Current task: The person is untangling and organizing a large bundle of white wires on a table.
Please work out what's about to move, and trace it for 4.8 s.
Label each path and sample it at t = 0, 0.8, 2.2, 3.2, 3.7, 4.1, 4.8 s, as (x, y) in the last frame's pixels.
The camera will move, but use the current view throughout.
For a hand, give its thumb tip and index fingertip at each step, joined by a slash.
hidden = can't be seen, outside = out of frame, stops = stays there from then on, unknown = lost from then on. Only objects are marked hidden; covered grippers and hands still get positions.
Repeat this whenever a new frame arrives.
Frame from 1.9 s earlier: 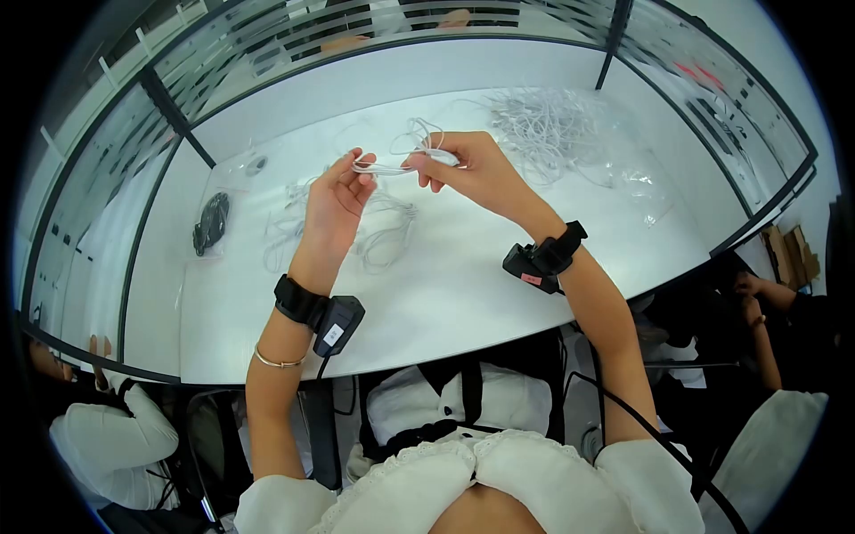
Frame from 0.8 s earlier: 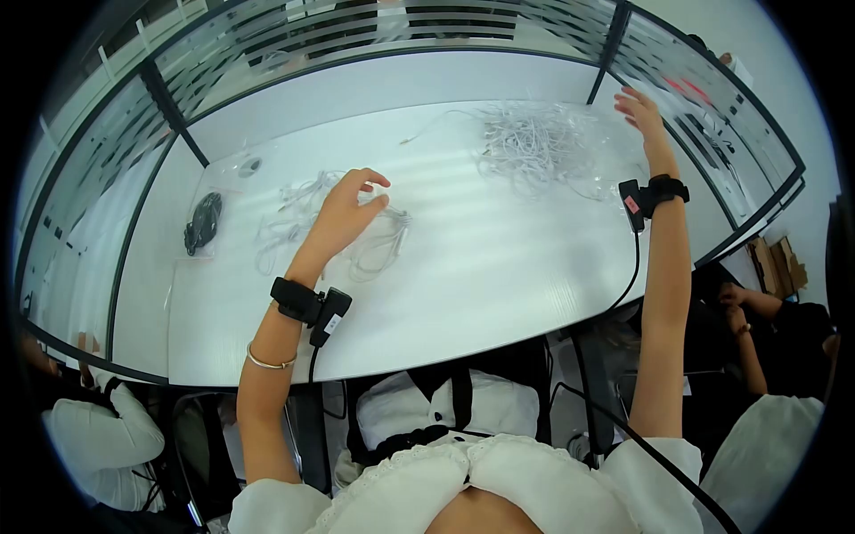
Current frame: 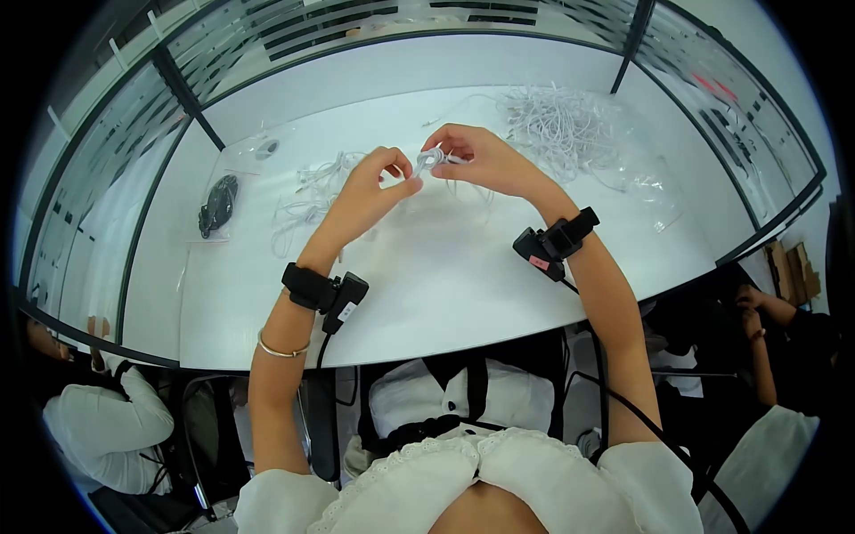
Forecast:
white wired earphones: (432, 162) (412, 167) (423, 179) (456, 139) (473, 117) (393, 100) (449, 79)
left hand: (419, 179)/(405, 174) (410, 173)/(408, 161) (407, 182)/(410, 178) (385, 139)/(398, 143) (395, 154)/(397, 156) (368, 87)/(364, 88) (441, 46)/(437, 49)
right hand: (432, 173)/(426, 155) (422, 162)/(425, 157) (428, 179)/(437, 177) (475, 119)/(481, 116) (539, 74)/(533, 58) (555, 110)/(533, 95) (493, 192)/(454, 144)

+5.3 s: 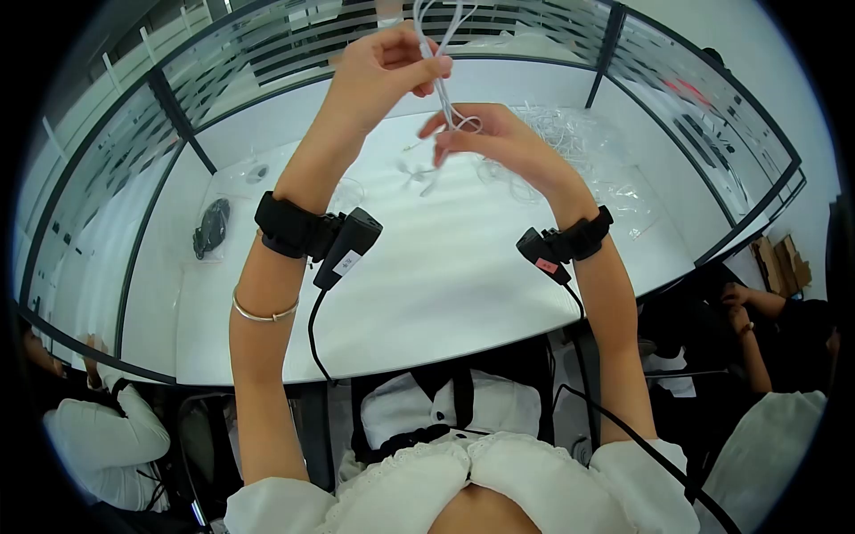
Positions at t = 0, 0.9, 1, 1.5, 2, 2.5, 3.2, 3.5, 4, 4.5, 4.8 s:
white wired earphones: (347, 192) (347, 192) (333, 197) (369, 200) (380, 219) (430, 155) (382, 191) (376, 176) (376, 198) (382, 208) (382, 207)
left hand: (448, 67)/(438, 64) (341, 204)/(337, 189) (333, 221)/(325, 196) (364, 243)/(379, 224) (339, 239)/(364, 227) (308, 213)/(318, 209) (376, 193)/(363, 195) (380, 177)/(370, 194) (379, 187)/(382, 204) (386, 195)/(384, 204) (384, 196)/(386, 199)
right hand: (442, 141)/(426, 141) (581, 28)/(569, 28) (543, 45)/(530, 48) (410, 198)/(409, 185) (397, 208)/(399, 199) (428, 137)/(429, 136) (389, 176)/(383, 179) (420, 147)/(419, 138) (399, 201)/(397, 191) (405, 211)/(405, 201) (403, 211)/(403, 203)

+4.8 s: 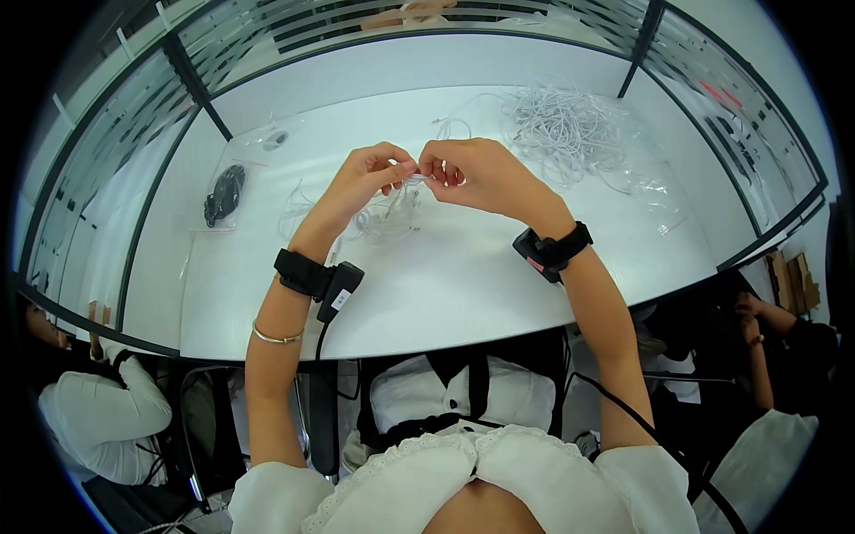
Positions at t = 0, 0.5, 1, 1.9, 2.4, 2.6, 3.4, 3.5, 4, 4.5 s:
white wired earphones: (417, 175) (428, 154) (429, 152) (433, 149) (440, 144) (425, 148) (416, 154) (425, 140) (609, 122) hidden
left hand: (413, 165)/(414, 170) (415, 154)/(419, 165) (410, 150)/(416, 165) (415, 163)/(412, 145) (405, 159)/(401, 148) (391, 154)/(397, 144) (411, 182)/(412, 191) (410, 175)/(420, 184) (390, 151)/(404, 145) (396, 158)/(407, 165)
right hand: (433, 183)/(434, 174) (440, 156)/(445, 148) (447, 140)/(454, 144) (447, 150)/(435, 149) (451, 134)/(438, 139) (450, 129)/(433, 139) (493, 87)/(496, 131) (508, 74)/(498, 115) (617, 112)/(617, 91) (611, 29)/(612, 28)

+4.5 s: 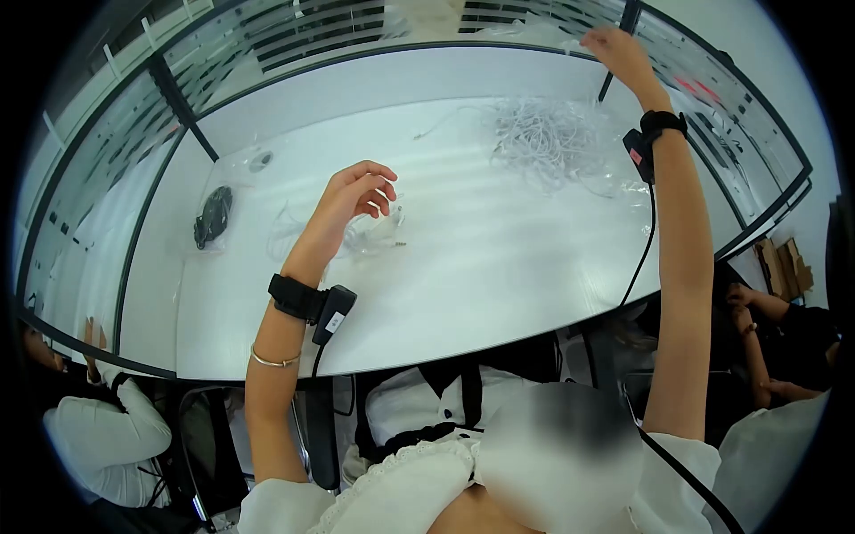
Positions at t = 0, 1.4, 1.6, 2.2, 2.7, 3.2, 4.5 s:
white wired earphones: (374, 234) (382, 192) (404, 185) (410, 180) (410, 206) (421, 194) (417, 204)
left hand: (381, 177)/(392, 184) (364, 169)/(370, 168) (381, 177)/(386, 177) (401, 185)/(407, 170) (401, 204)/(396, 198) (412, 199)/(403, 192) (400, 208)/(401, 201)
right hand: (588, 36)/(589, 35) (401, 212)/(400, 192) (411, 190)/(416, 180) (421, 181)/(421, 171) (419, 205)/(422, 197) (429, 195)/(433, 189) (423, 203)/(441, 204)

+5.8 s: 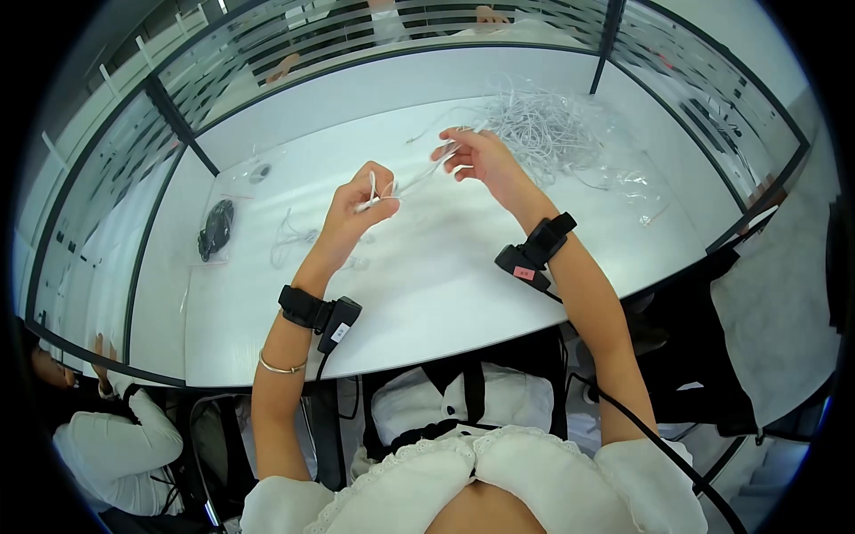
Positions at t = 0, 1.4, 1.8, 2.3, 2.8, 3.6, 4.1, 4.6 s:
white wired earphones: (294, 240) hidden (348, 221) (381, 192) (397, 178) (397, 199) (401, 192) (403, 185)
left hand: (396, 203)/(384, 209) (334, 208)/(320, 190) (356, 208)/(360, 203) (348, 168)/(353, 154) (387, 189)/(389, 176) (392, 200)/(387, 196) (384, 186)/(383, 181) (381, 180)/(380, 181)
right hand: (451, 130)/(441, 142) (602, 84)/(610, 82) (403, 192)/(411, 186) (386, 208)/(390, 198) (412, 181)/(402, 171) (405, 192)/(411, 193) (411, 191)/(418, 190) (420, 175)/(427, 178)

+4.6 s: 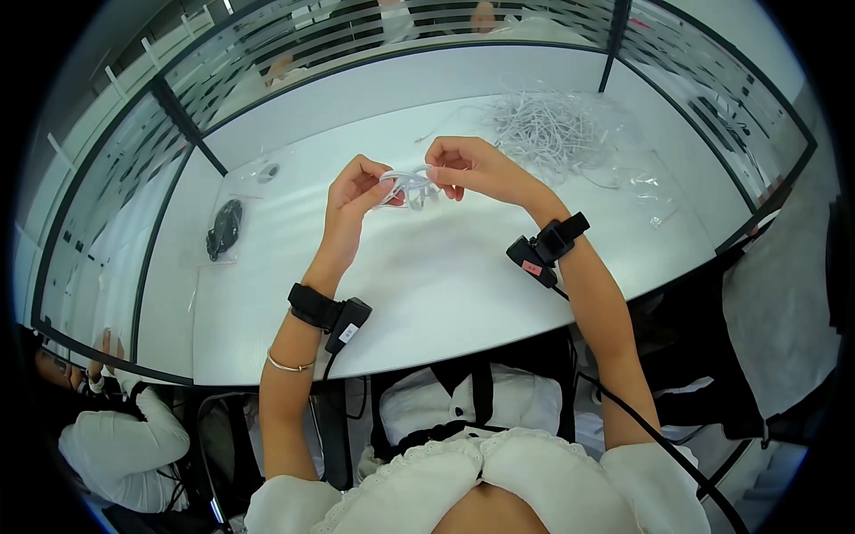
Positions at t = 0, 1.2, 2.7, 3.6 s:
white wired earphones: (410, 184) (403, 175) (368, 175) (308, 196)
large tangle of white wires: (544, 131) (544, 131) (534, 132) (465, 173)
left hand: (389, 179)/(388, 181) (396, 180)/(392, 188) (369, 172)/(367, 156) (324, 195)/(294, 178)
right hand: (427, 174)/(435, 178) (428, 156)/(437, 164) (542, 141)/(556, 100) (527, 122)/(521, 85)

